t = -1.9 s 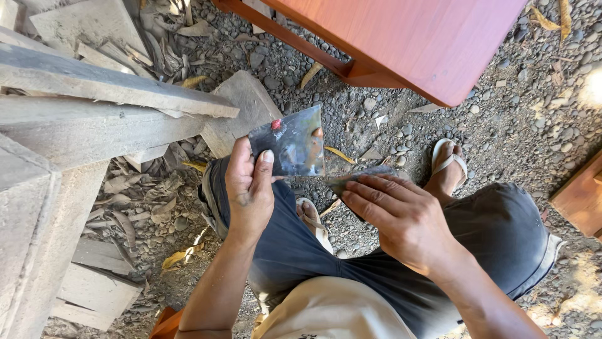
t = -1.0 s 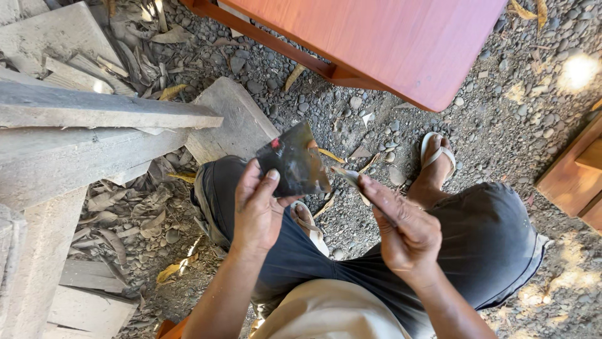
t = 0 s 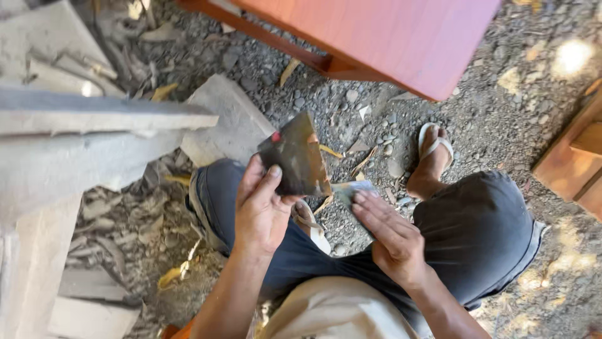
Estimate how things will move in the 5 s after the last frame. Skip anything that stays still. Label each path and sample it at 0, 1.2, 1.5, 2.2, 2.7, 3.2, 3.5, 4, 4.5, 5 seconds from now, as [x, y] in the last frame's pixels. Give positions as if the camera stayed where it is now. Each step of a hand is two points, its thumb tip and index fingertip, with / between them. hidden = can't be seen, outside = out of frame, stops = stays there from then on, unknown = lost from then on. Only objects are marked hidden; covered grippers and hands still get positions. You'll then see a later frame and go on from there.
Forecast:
metal scraper with red and brown putty blobs: [295, 157] [307, 153] [293, 146] [280, 160] [276, 162] [286, 168] [286, 168] [290, 166] [291, 164] [280, 159]
plain dark metal scraper: [360, 201] [376, 195] [381, 190] [364, 211] [365, 190] [303, 170] [302, 169] [306, 169] [314, 178] [341, 184]
left hand: [274, 169]/[278, 146] [285, 157]/[289, 142] [273, 154]/[275, 139] [264, 172]/[262, 160] [263, 170]/[263, 160] [276, 179]/[276, 174] [274, 178]/[274, 168] [278, 179]/[278, 169] [280, 177]/[281, 169] [266, 169]/[267, 162]
right hand: [377, 224]/[357, 208] [383, 190]/[370, 186] [395, 195]/[380, 183] [374, 206]/[374, 197] [375, 196]/[365, 181] [322, 182]/[309, 166] [319, 182]/[306, 166] [328, 183]/[314, 168] [334, 192]/[321, 176] [351, 192]/[346, 176]

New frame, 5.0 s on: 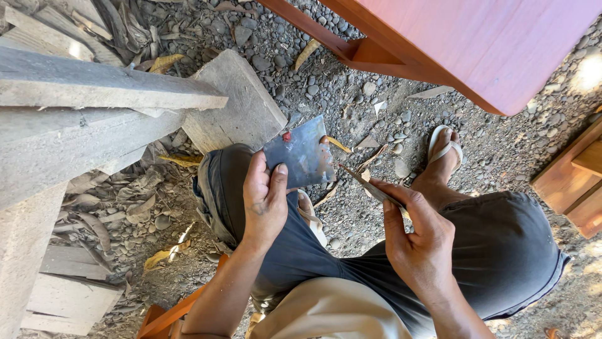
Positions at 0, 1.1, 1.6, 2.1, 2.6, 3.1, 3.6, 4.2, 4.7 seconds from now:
metal scraper with red and brown putty blobs: [299, 154] [301, 162] [299, 166] [307, 167] [310, 168] [313, 167] [310, 169] [312, 174] [324, 182]
plain dark metal scraper: [374, 191] [368, 205] [403, 201] [390, 202] [392, 196] [394, 191] [409, 199] [425, 208] [418, 208]
left hand: [283, 166]/[284, 157] [279, 173]/[283, 154] [281, 173]/[285, 160] [288, 175]/[288, 169] [290, 175]/[292, 169] [292, 176]/[295, 165] [288, 172]/[296, 159] [291, 173]/[298, 158] [303, 181]/[307, 168]
right hand: [385, 200]/[382, 183] [380, 225]/[363, 215] [418, 209]/[418, 200] [406, 207]/[396, 195] [411, 202]/[402, 188] [407, 203]/[397, 187] [420, 226]/[400, 208] [428, 240]/[415, 226] [430, 209]/[431, 199]

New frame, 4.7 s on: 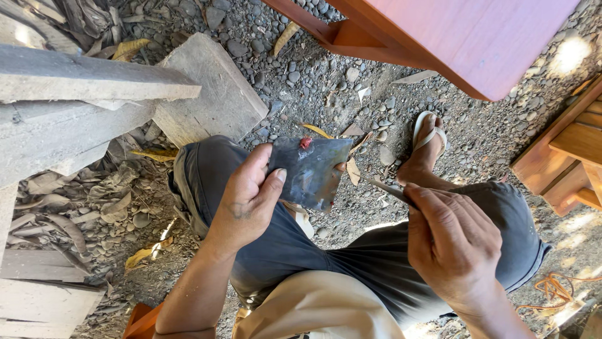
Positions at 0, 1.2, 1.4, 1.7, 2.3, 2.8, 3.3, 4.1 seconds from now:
metal scraper with red and brown putty blobs: [308, 172] [276, 162] [190, 155] [212, 209] [216, 165] [256, 163] [258, 156] [262, 151]
plain dark metal scraper: [404, 197] [394, 193] [323, 147] [216, 89] [329, 156] [330, 165] [339, 176] [339, 196]
left hand: [285, 172]/[289, 158] [250, 168]/[260, 140] [162, 174]/[160, 143] [183, 219]/[193, 192] [194, 177]/[199, 155] [236, 169]/[241, 143] [237, 164]/[240, 135] [236, 159]/[242, 133]
right hand: [417, 198]/[418, 188] [405, 187]/[408, 173] [333, 140]/[338, 129] [231, 85]/[236, 68] [338, 151]/[341, 131] [356, 172]/[342, 157] [363, 181]/[352, 168] [341, 216]/[334, 208]

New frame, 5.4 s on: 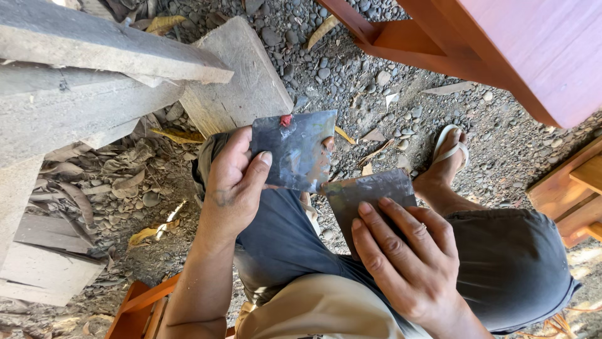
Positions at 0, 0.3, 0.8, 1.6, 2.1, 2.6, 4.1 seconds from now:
metal scraper with red and brown putty blobs: [293, 151] [292, 154] [296, 158] [312, 161] [297, 156] [286, 117] [308, 147]
plain dark metal scraper: [371, 207] [375, 210] [385, 211] [390, 204] [387, 220] [378, 211] [366, 185]
left hand: [268, 156]/[274, 125] [267, 156]/[276, 127] [274, 161]/[279, 134] [289, 164]/[296, 136] [274, 160]/[282, 132] [267, 121]/[273, 98] [284, 153]/[285, 120]
right hand: [358, 233]/[360, 221] [360, 232]/[361, 220] [399, 211]/[411, 182] [405, 200]/[410, 165] [404, 213]/[407, 188] [397, 201]/[393, 186] [384, 200]/[371, 189]

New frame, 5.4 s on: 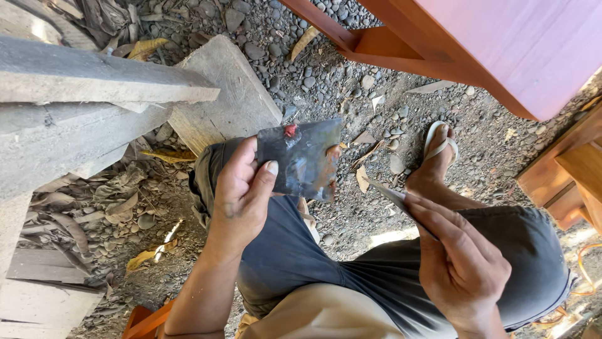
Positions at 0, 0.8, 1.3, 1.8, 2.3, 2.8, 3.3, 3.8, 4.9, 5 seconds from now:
metal scraper with red and brown putty blobs: [298, 159] [304, 162] [304, 156] [307, 155] [303, 151] [293, 138] [329, 146] [334, 154] [231, 69] [230, 67]
plain dark metal scraper: [397, 200] [379, 185] [373, 198] [377, 212] [391, 205] [403, 209] [401, 204] [391, 206] [338, 94] [335, 91]
left hand: [276, 162]/[284, 136] [280, 168]/[284, 140] [282, 163]/[284, 136] [285, 159]/[294, 136] [288, 156]/[293, 131] [275, 147]/[277, 122] [308, 147]/[318, 125] [313, 153]/[322, 127] [214, 90]/[205, 62] [212, 89]/[205, 63]
right hand: [422, 216]/[421, 207] [394, 196]/[384, 185] [391, 209]/[383, 196] [376, 231]/[365, 219] [383, 234]/[385, 221] [384, 232]/[388, 218] [416, 219]/[412, 204] [405, 209]/[405, 194] [342, 101]/[347, 83] [336, 103]/[342, 85]

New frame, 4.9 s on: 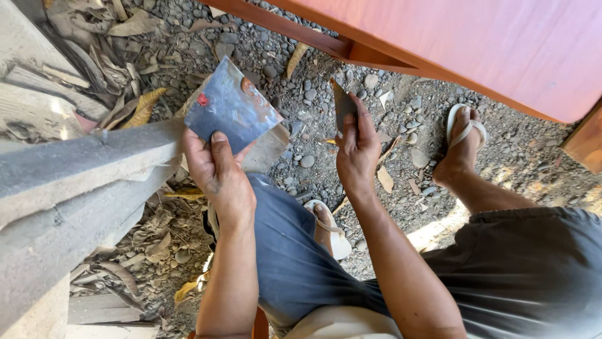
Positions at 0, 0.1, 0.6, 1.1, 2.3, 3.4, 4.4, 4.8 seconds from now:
metal scraper with red and brown putty blobs: [231, 110] [230, 108] [230, 108] [232, 107] [234, 107] [233, 107] [254, 118] [339, 173]
plain dark metal scraper: [344, 107] [342, 103] [335, 76] [335, 78] [331, 74] [332, 70] [383, 222] [451, 299]
left hand: [219, 134]/[206, 110] [218, 134]/[206, 111] [216, 133]/[207, 113] [218, 132]/[210, 114] [220, 131]/[213, 114] [219, 131]/[214, 118] [239, 129]/[236, 105] [324, 167]/[338, 148]
right hand: [350, 114]/[352, 93] [344, 116]/[348, 96] [330, 100]/[339, 74] [323, 91]/[332, 69] [318, 94]/[324, 69] [325, 88]/[335, 62] [388, 231]/[377, 213] [479, 289]/[449, 285]

